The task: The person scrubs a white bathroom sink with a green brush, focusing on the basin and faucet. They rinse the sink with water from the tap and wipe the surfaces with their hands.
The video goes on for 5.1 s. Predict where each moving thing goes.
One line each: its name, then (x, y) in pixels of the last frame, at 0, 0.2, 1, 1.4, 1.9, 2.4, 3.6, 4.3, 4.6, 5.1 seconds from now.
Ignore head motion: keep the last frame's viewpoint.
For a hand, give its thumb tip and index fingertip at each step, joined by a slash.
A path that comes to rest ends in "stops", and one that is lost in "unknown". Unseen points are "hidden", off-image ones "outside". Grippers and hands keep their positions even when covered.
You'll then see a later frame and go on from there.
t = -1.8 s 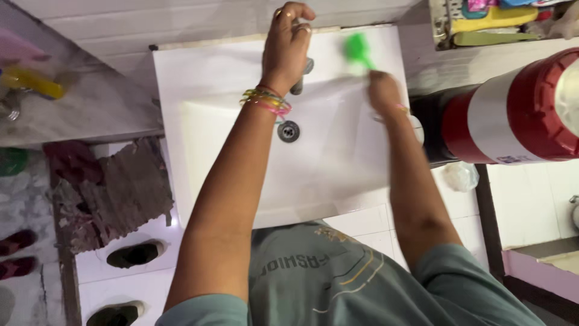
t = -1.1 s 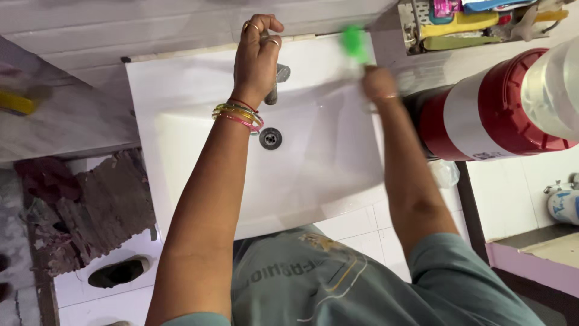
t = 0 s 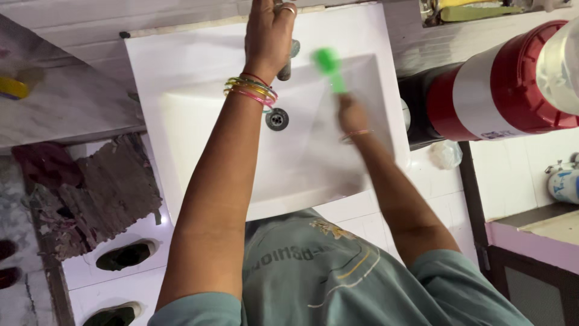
green scrub brush: (333, 74) (318, 80) (283, 100) (225, 115) (285, 170) (335, 179) (287, 178) (166, 156) (156, 105) (211, 36)
curved metal faucet: (287, 58) (284, 57) (277, 61) (284, 71) hidden hidden hidden hidden (262, 34) (262, 34)
left hand: (287, 6)/(283, 4) (287, 1)/(283, 19) (282, 6)/(279, 31) (288, 25)/(282, 53) (246, 189)/(244, 175) (250, 205)/(246, 191) (151, 182)/(160, 162) (159, 184)/(149, 164) (202, 182)/(202, 169) (200, 188)/(198, 180)
right hand: (337, 96)/(337, 101) (327, 104)/(327, 105) (315, 111)/(311, 105) (283, 127)/(277, 122) (302, 174)/(299, 167) (351, 198)/(351, 194) (309, 192)/(313, 196) (197, 164)/(215, 165) (193, 111)/(206, 113) (238, 49)/(247, 57)

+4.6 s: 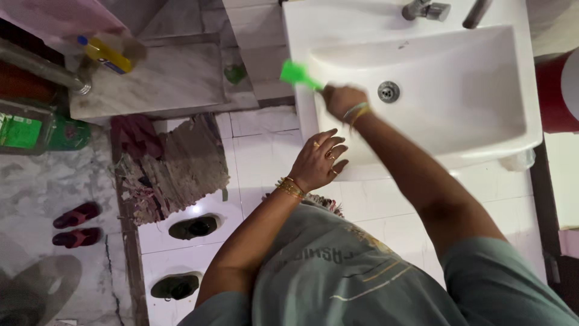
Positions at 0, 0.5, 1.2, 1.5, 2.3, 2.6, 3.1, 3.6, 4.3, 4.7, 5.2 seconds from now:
green scrub brush: (305, 79) (345, 2) (326, 43) (412, 67) (376, 65) (467, 54) (430, 94) (492, 80) stops
curved metal faucet: (470, 9) (470, 9) (470, 9) (470, 9) (470, 9) (470, 9) (466, 12) (462, 14) (471, 6) outside outside
left hand: (347, 162)/(345, 149) (338, 169)/(331, 161) (337, 169)/(329, 163) (336, 171)/(330, 163) (340, 163)/(329, 159) (340, 159)/(335, 158) (341, 159)/(336, 159) (344, 157)/(338, 158) (386, 117)/(386, 113) (446, 43)/(460, 41) (416, 64)/(419, 77)
right hand: (326, 90)/(333, 94) (366, 32)/(371, 41) (365, 74)/(364, 79) (430, 92)/(427, 95) (368, 93)/(364, 94) (445, 74)/(442, 80) (387, 116)/(386, 119) outside/(445, 11) (440, 50)/(442, 53) outside (463, 39)/(462, 35)

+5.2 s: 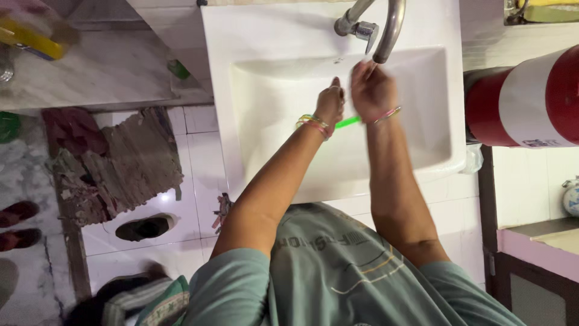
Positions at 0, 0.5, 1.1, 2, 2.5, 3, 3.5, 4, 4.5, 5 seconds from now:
curved metal faucet: (390, 20) (389, 18) (348, 20) (346, 35) (332, 29) outside stops
left hand: (340, 80)/(342, 94) (353, 65)/(362, 72) (368, 65)/(373, 63) (338, 75)/(341, 65) (353, 71)/(354, 72) (299, 104)/(305, 119) (287, 116)/(296, 121) (321, 68)/(320, 84) (284, 131)/(283, 132) (250, 170)/(249, 169)
right hand: (374, 61)/(372, 58) (385, 51)/(381, 40) (375, 15)/(373, 12) (348, 68)/(347, 52) (361, 25)/(355, 28) (347, 42)/(334, 39) (323, 83)/(312, 85) (329, 69)/(327, 60) (358, 71)/(355, 63) (361, 24)/(367, 1)

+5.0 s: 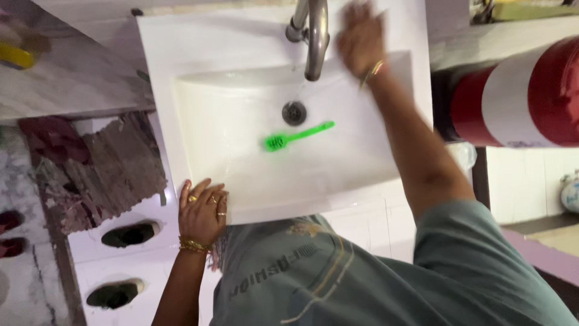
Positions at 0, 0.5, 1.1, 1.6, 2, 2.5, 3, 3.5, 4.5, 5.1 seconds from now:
left hand: (223, 199)/(224, 196) (228, 192)/(226, 193) (234, 189)/(229, 193) (234, 189)/(230, 191) (233, 187)/(231, 187) (191, 75)/(159, 46) (273, 79)/(269, 43) (190, 69)/(161, 28) (245, 77)/(236, 36) (214, 71)/(198, 34)
right hand: (337, 40)/(344, 17) (298, 79)/(300, 90) (391, 2)/outside (300, 82)/(294, 92) (296, 62)/(290, 59) (327, 85)/(325, 84) (326, 80)/(314, 78) (280, 49)/(267, 39) (303, 62)/(292, 56) (285, 57)/(277, 57)

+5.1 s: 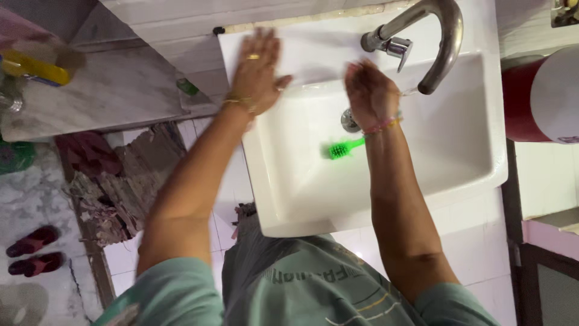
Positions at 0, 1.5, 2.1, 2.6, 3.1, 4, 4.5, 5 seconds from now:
left hand: (292, 76)/(278, 37) (351, 94)/(364, 72) (314, 110)/(319, 75) (268, 81)/(250, 49) (289, 136)/(292, 116) (303, 169)/(302, 139) (328, 222)/(315, 197) (355, 211)/(337, 188)
right hand: (370, 63)/(363, 63) (386, 72)/(389, 50) (386, 85)/(395, 57) (331, 55)/(324, 59) (373, 81)/(367, 85) (385, 77)/(381, 85) (360, 207)/(356, 193) (330, 125)/(331, 127)

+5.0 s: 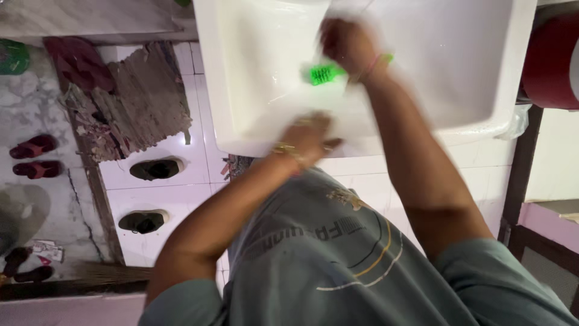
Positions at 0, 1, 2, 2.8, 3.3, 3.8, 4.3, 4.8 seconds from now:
left hand: (342, 141)/(329, 118) (317, 132)/(310, 121) (319, 144)/(312, 130) (355, 145)/(355, 130) (358, 150)/(360, 127) (346, 141)/(346, 125) outside/(407, 2) (345, 126)/(331, 116)
right hand: (327, 35)/(329, 39) (366, 40)/(357, 53) (391, 42)/(380, 53) (510, 125)/(488, 122) (384, 152)/(366, 157) unknown

